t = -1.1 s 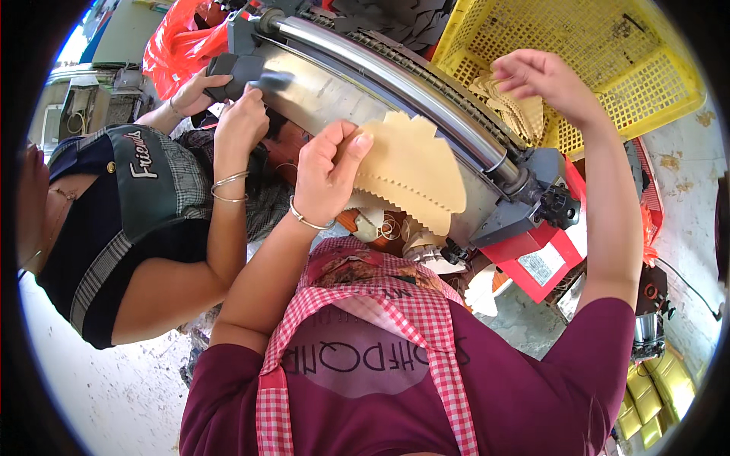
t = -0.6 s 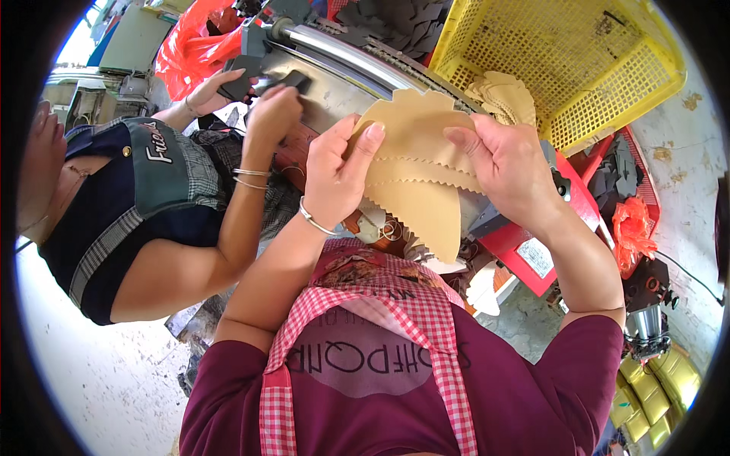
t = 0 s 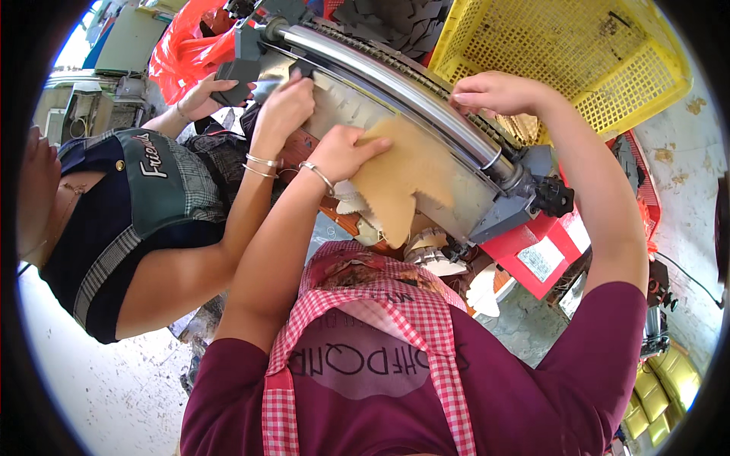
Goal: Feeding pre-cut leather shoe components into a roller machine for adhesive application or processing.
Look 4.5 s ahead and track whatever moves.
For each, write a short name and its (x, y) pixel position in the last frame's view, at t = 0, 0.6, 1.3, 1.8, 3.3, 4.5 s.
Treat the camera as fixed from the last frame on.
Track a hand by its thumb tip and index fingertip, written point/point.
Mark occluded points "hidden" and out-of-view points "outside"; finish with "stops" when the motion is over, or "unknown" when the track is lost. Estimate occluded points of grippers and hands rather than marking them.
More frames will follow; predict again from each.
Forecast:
tan serrated leather pieces: (394, 182) (386, 197) (445, 208) (442, 179) (405, 157) (412, 172)
tan serrated leather piece: (424, 157) (454, 86) (424, 101) (467, 41) hidden hidden
tan serrated leather piece: hidden hidden hidden hidden (416, 218) (461, 87)
left hand: (388, 145)/(374, 158) (375, 164)/(368, 170) (432, 146)/(434, 126) (400, 137)/(413, 131) (419, 197)/(424, 133) (388, 159)/(380, 164)
right hand: (458, 101)/(464, 107) (465, 77)/(461, 84) (442, 78)/(432, 71) (495, 43)/(491, 29) (452, 192)/(444, 194) (460, 78)/(460, 81)

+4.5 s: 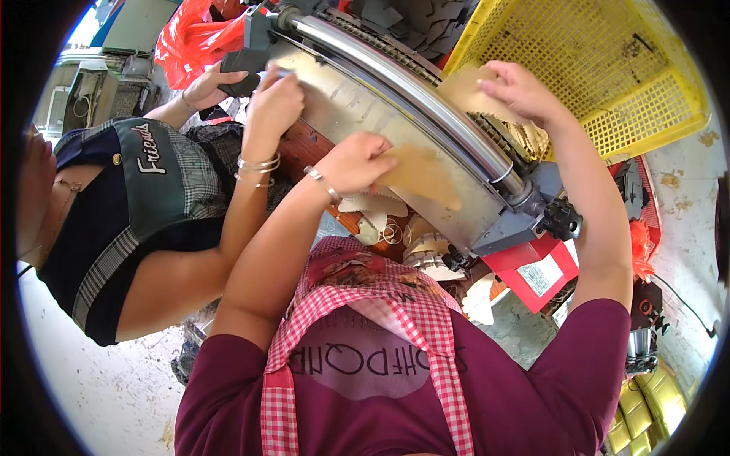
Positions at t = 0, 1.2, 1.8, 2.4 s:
left hand: (397, 161)/(388, 165) (348, 253)/(344, 245) (353, 257)/(354, 245) (339, 258)/(344, 249)
right hand: (478, 85)/(476, 87) (594, 97)/(592, 90) (447, 269)/(464, 254) (416, 258)/(462, 258)

